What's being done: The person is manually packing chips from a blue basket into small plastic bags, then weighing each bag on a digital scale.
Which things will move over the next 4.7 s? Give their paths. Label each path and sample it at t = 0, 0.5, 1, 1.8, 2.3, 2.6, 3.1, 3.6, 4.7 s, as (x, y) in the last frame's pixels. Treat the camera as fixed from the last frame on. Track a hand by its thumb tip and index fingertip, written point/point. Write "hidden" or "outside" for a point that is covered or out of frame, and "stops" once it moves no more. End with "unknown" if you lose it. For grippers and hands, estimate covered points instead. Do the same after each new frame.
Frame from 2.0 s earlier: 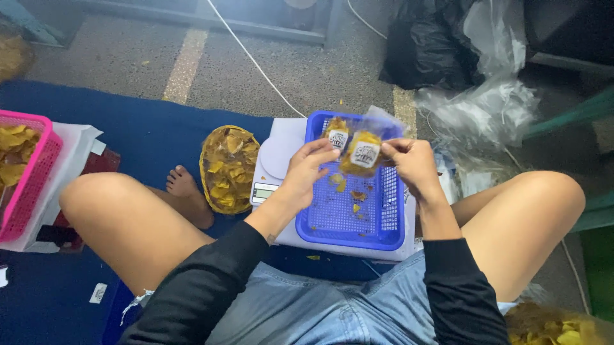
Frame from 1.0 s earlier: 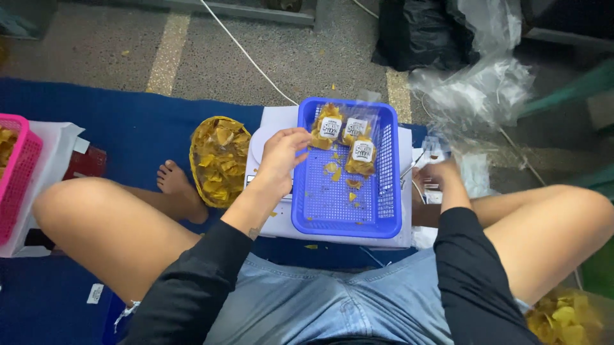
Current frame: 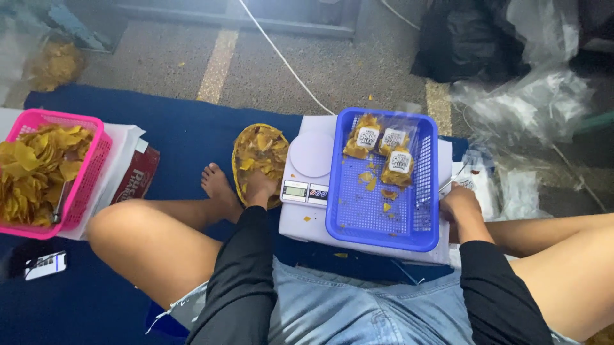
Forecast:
clear bag of chips: hidden hidden (268, 158) (342, 186) (354, 158) (336, 152) (363, 179) (366, 188) (366, 193)
white printed label: hidden hidden hidden hidden hidden (393, 133) (436, 133) (416, 139) (390, 171)
left hand: (270, 181)/(264, 178) (264, 173)/(260, 175) (251, 148)/(252, 147) (343, 173)/(338, 168) (364, 188)/(359, 162) (354, 164)/(338, 142) (371, 196)/(368, 161) (370, 201)/(368, 176) (372, 194)/(366, 180)
right hand: (445, 200)/(454, 190) (435, 209)/(446, 195) (434, 216)/(445, 206) (364, 215)/(341, 188) (352, 192)/(349, 170) (393, 153)/(395, 145) (428, 133)/(430, 122) (435, 164)/(425, 126) (404, 158)/(389, 136)

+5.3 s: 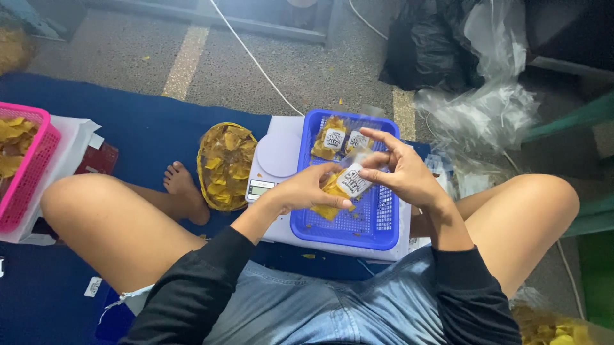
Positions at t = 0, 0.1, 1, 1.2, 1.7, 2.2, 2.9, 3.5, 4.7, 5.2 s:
clear bag of chips: (341, 190) (340, 190) (337, 164) (330, 158) (333, 148) stops
white printed label: (354, 180) (352, 183) (338, 162) (332, 156) (335, 149) stops
white printed label: hidden hidden hidden hidden hidden hidden hidden (427, 159) (391, 111) (399, 122)
left hand: (350, 205)/(344, 174) (350, 207)/(343, 173) (326, 162)/(302, 144) (322, 158)/(299, 142) (234, 135)/(231, 137) (241, 167)/(230, 170) (248, 174)/(242, 174) (229, 134)/(228, 131) (304, 138)/(301, 135) (302, 136)/(302, 133)
right hand: (363, 177)/(361, 131) (363, 176)/(362, 131) (349, 149)/(351, 148) (342, 146)/(343, 144) (447, 145)/(447, 144) (405, 209)/(420, 195) (410, 205)/(424, 204) (437, 167)/(434, 158) (393, 122)/(391, 109) (400, 136)/(405, 116)

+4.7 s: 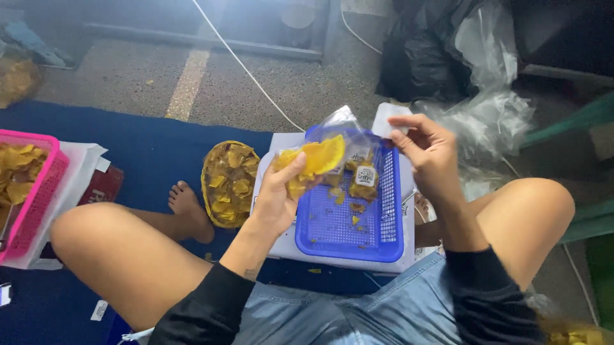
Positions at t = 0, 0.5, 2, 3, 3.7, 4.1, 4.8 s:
clear bag of chips: (317, 155) (331, 156) (342, 173) (340, 163) (355, 175) (331, 180) (328, 178)
white printed label: (390, 121) (406, 132) (361, 172) (337, 163) (355, 177) (329, 182) (328, 175)
left hand: (306, 152)/(303, 149) (304, 150)/(304, 147) (341, 173)/(330, 155) (337, 168)/(327, 151) (322, 166)/(307, 158) (320, 165)/(308, 158) (236, 172)/(237, 177)
right hand: (393, 132)/(391, 119) (401, 146)/(405, 126) (371, 168)/(370, 155) (391, 147)/(389, 136) (363, 164)/(363, 164) (337, 165)/(337, 164) (412, 213)/(426, 197)

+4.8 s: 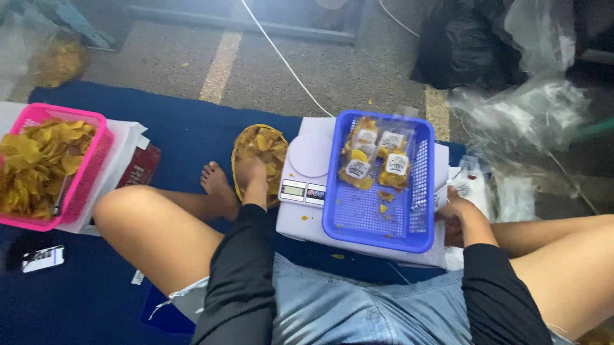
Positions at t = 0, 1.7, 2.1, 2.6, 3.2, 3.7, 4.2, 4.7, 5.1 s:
clear bag of chips: hidden hidden (351, 192) (360, 165) (327, 151) (331, 153) (336, 155) (344, 160) (344, 166)
white printed label: hidden hidden hidden (347, 137) (423, 116) (393, 146) (397, 138) (375, 159) (362, 165)
left hand: (254, 163)/(255, 169) (266, 139)/(270, 147) (352, 177)/(352, 174) (333, 151)/(353, 158) (305, 151)/(311, 142) (313, 154)/(317, 144) (323, 156)/(323, 144) (338, 165)/(331, 152) (347, 169)/(340, 151)
right hand: (433, 211)/(449, 195) (382, 176)/(388, 159) (336, 207)/(342, 177) (347, 177)/(347, 150) (419, 133)/(442, 100) (409, 159)/(397, 137) (401, 149)/(422, 111) (383, 151)/(389, 130) (373, 157)/(390, 134)

